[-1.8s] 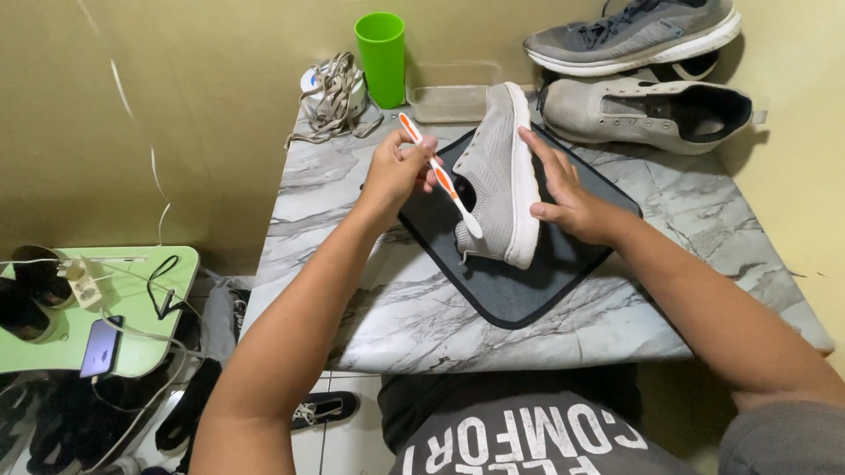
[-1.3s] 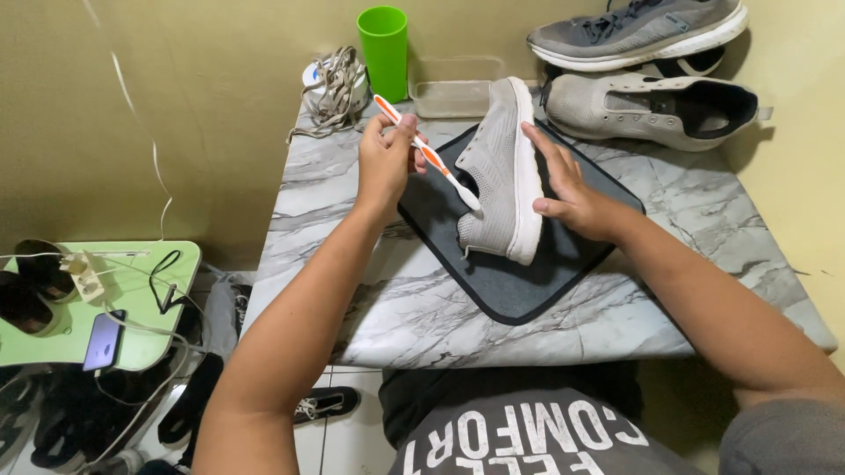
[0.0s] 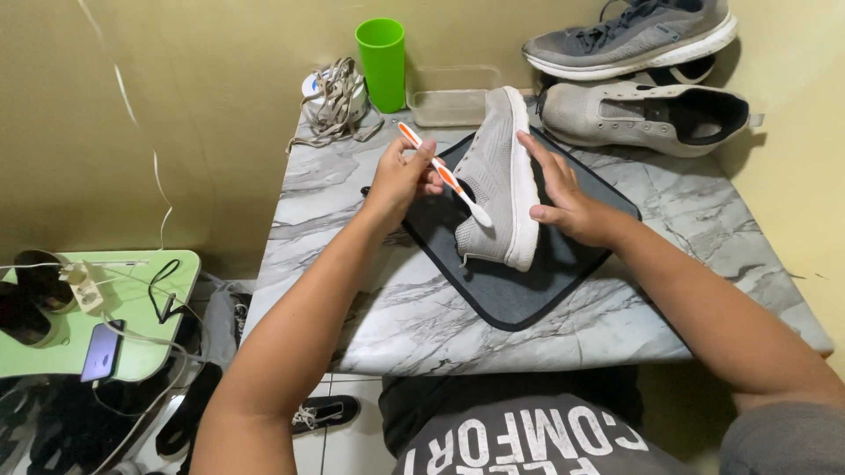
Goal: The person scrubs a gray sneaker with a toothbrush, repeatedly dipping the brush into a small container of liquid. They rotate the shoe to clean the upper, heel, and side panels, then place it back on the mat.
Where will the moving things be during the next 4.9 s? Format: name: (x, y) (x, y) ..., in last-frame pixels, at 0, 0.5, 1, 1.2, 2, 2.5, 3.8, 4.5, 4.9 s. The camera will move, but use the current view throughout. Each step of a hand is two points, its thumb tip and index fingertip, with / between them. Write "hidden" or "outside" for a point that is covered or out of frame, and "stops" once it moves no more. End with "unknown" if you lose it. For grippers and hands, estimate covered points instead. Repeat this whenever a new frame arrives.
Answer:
orange and white toothbrush: (445, 174) (435, 161) (440, 175) (421, 152) (467, 202) (450, 196) (490, 123) (556, 68) (567, 121)
light gray mesh sneaker with white sole: (502, 182) (502, 182) (502, 182) (504, 182) (505, 176) (501, 177) (545, 137) (552, 188) (558, 197)
left hand: (429, 139)/(427, 146) (414, 132)/(415, 141) (427, 142)/(425, 153) (399, 125)/(400, 136) (474, 190)/(470, 174) (455, 170)/(451, 163) (487, 77)/(484, 69) (568, 0)/(552, 12) (598, 72)/(585, 71)
right hand: (528, 216)/(523, 138) (529, 214)/(523, 138) (528, 212)/(523, 137) (528, 214)/(524, 139) (531, 245)/(506, 179) (506, 216)/(482, 189) (590, 84)/(563, 95) (609, 152)/(575, 150) (605, 155)/(573, 157)

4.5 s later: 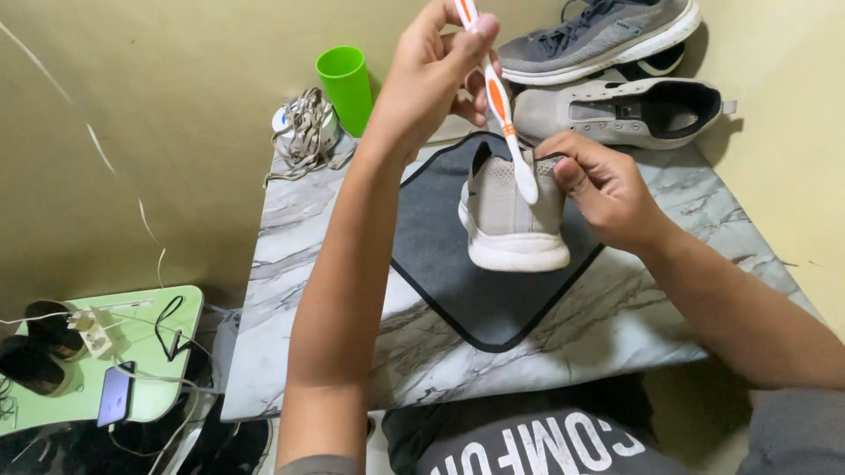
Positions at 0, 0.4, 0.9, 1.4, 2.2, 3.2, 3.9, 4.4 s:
orange and white toothbrush: (495, 90) (515, 140) (503, 115) (414, 55) (431, 98) (410, 101) (386, 79) (457, 131)
light gray mesh sneaker with white sole: (512, 205) (518, 215) (516, 216) (514, 225) (507, 237) (503, 238) (503, 235) (519, 219)
left hand: (493, 24)/(484, 34) (537, 90)/(526, 88) (508, 57)/(496, 58) (398, 34)/(388, 41) (442, 96)/(441, 93) (403, 99)/(400, 89) (361, 63)/(357, 67) (445, 61)/(446, 65)
right hand: (561, 166)/(533, 164) (556, 170)/(530, 172) (557, 174)/(525, 171) (555, 188)/(525, 189) (539, 210)/(530, 226) (532, 213)/(524, 228) (542, 208)/(510, 203) (564, 179)/(539, 173)

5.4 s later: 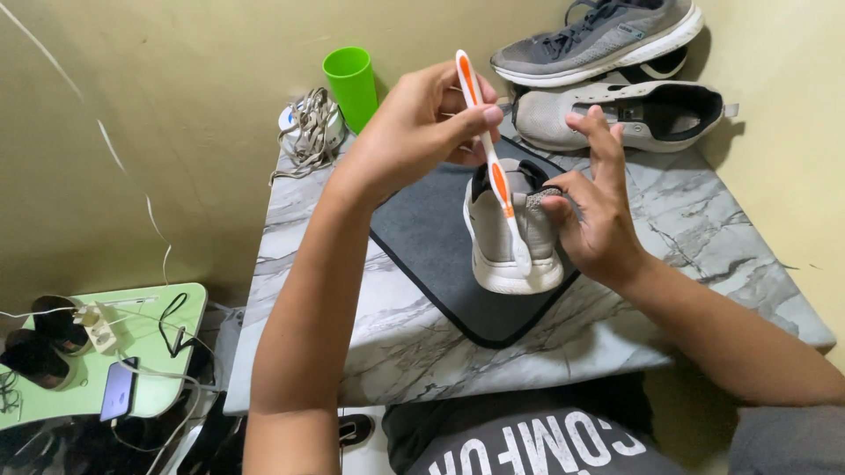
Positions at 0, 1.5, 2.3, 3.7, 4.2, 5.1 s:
orange and white toothbrush: (494, 164) (501, 150) (469, 112) (495, 155) (465, 113) (474, 175)
light gray mesh sneaker with white sole: (512, 226) (509, 218) (510, 214) (525, 208) (523, 199) (534, 189)
left hand: (499, 111)/(493, 107) (511, 97)/(507, 91) (457, 54)/(448, 54) (494, 101)/(494, 96) (440, 64)/(441, 60) (477, 121)/(479, 118)
right hand: (550, 202)/(545, 199) (547, 188)/(536, 197) (555, 181)/(536, 181) (574, 157)/(571, 190) (577, 149)/(571, 187) (591, 137)/(563, 132)

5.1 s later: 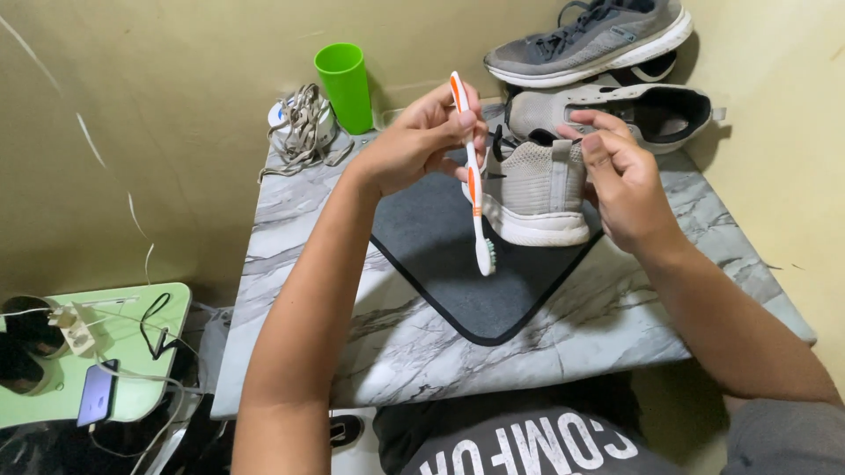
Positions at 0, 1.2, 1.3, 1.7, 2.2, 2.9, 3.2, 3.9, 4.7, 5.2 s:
orange and white toothbrush: (471, 174) (536, 141) (520, 129) (453, 131) (479, 117) (494, 131) (490, 122) (413, 76) (420, 115) (419, 113)
light gray mesh sneaker with white sole: (531, 189) (546, 172) (541, 171) (533, 168) (528, 172) (524, 182) (521, 183) (527, 173) (519, 183) (519, 188)
left hand: (475, 119)/(477, 116) (521, 239)/(546, 124) (536, 254)/(534, 119) (449, 44)/(465, 70) (436, 56)/(447, 78) (460, 75)/(462, 100) (450, 68)/(453, 91) (393, 69)/(382, 83) (397, 115)/(402, 107) (398, 104)/(405, 107)
right hand: (589, 138)/(560, 133) (546, 238)/(587, 117) (546, 236)/(588, 125) (540, 239)/(579, 128) (540, 236)/(582, 131) (539, 241)/(571, 145) (533, 246)/(566, 151) (541, 236)/(581, 137) (538, 249)/(574, 147) (535, 253)/(568, 153)

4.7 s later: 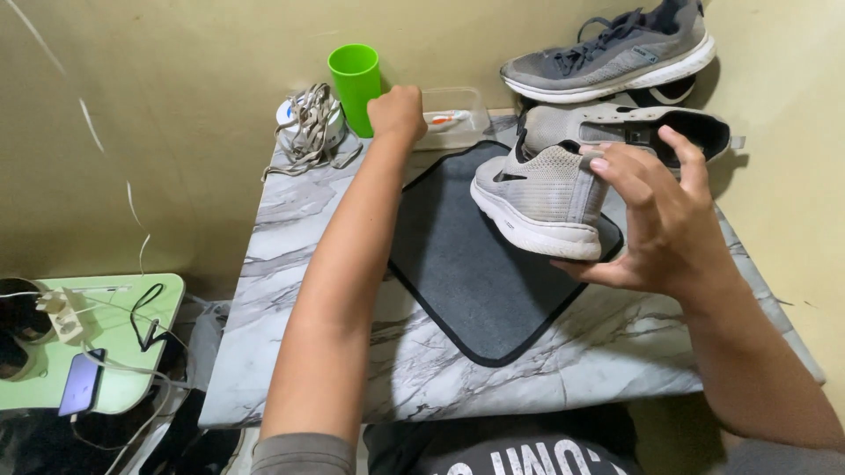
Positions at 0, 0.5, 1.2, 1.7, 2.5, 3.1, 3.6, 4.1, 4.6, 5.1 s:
orange and white toothbrush: (432, 120) (430, 118) (423, 107) (414, 102) (429, 100) (516, 129) (509, 141) (517, 155) (524, 148) (528, 140)
light gray mesh sneaker with white sole: (539, 201) (538, 205) (540, 207) (540, 204) (539, 206) (556, 180) stops
left hand: (409, 118)/(415, 111) (411, 107)/(417, 111) (402, 109)/(411, 106) (402, 110)/(415, 106) (427, 101)/(424, 108) (533, 113)/(510, 145) (521, 130)/(484, 159) (531, 145)/(483, 163) (557, 150)/(490, 157) (565, 142)/(498, 152)
right hand: (553, 269)/(601, 169) (550, 273)/(594, 174) (553, 277)/(594, 176) (553, 274)/(591, 171) (555, 276)/(594, 172) (564, 246)/(639, 145) (558, 249)/(627, 152) (557, 253)/(620, 156) (560, 251)/(628, 154) (560, 250)/(633, 149)

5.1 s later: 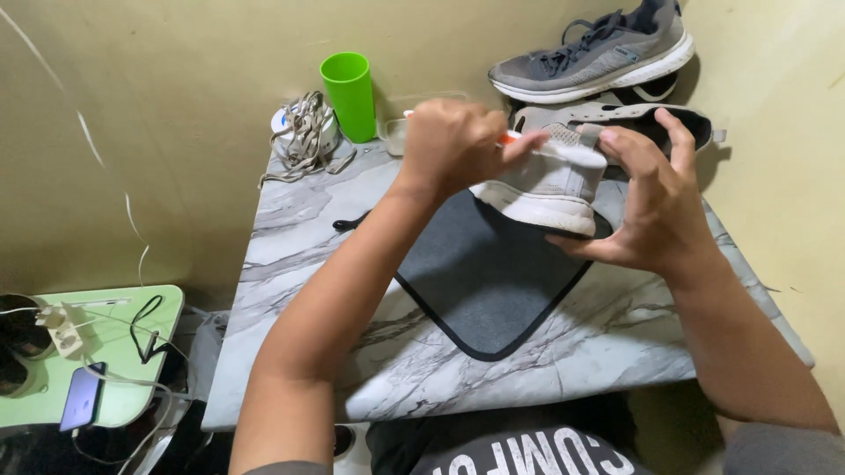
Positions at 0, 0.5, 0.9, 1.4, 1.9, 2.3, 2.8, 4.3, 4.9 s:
orange and white toothbrush: (511, 137) (496, 129) (485, 123) (508, 156) (494, 147) (509, 166) (484, 163) (508, 160) (483, 140)
light gray mesh sneaker with white sole: (540, 178) (536, 174) (539, 167) (544, 167) (551, 158) (550, 160) (546, 160) (541, 172) (536, 170)
left hand: (546, 138)/(484, 150) (525, 122)/(466, 141) (508, 116)/(459, 143) (533, 155)/(480, 165) (509, 142)/(483, 160) (520, 153)/(485, 179) (490, 149)/(476, 171) (528, 153)/(487, 167) (492, 129)/(463, 154)
right hand: (546, 242)/(608, 141) (549, 237)/(609, 140) (554, 232)/(618, 135) (556, 235)/(619, 132) (567, 224)/(633, 121) (567, 227)/(630, 124) (560, 226)/(623, 125) (548, 233)/(601, 141) (548, 232)/(601, 138)

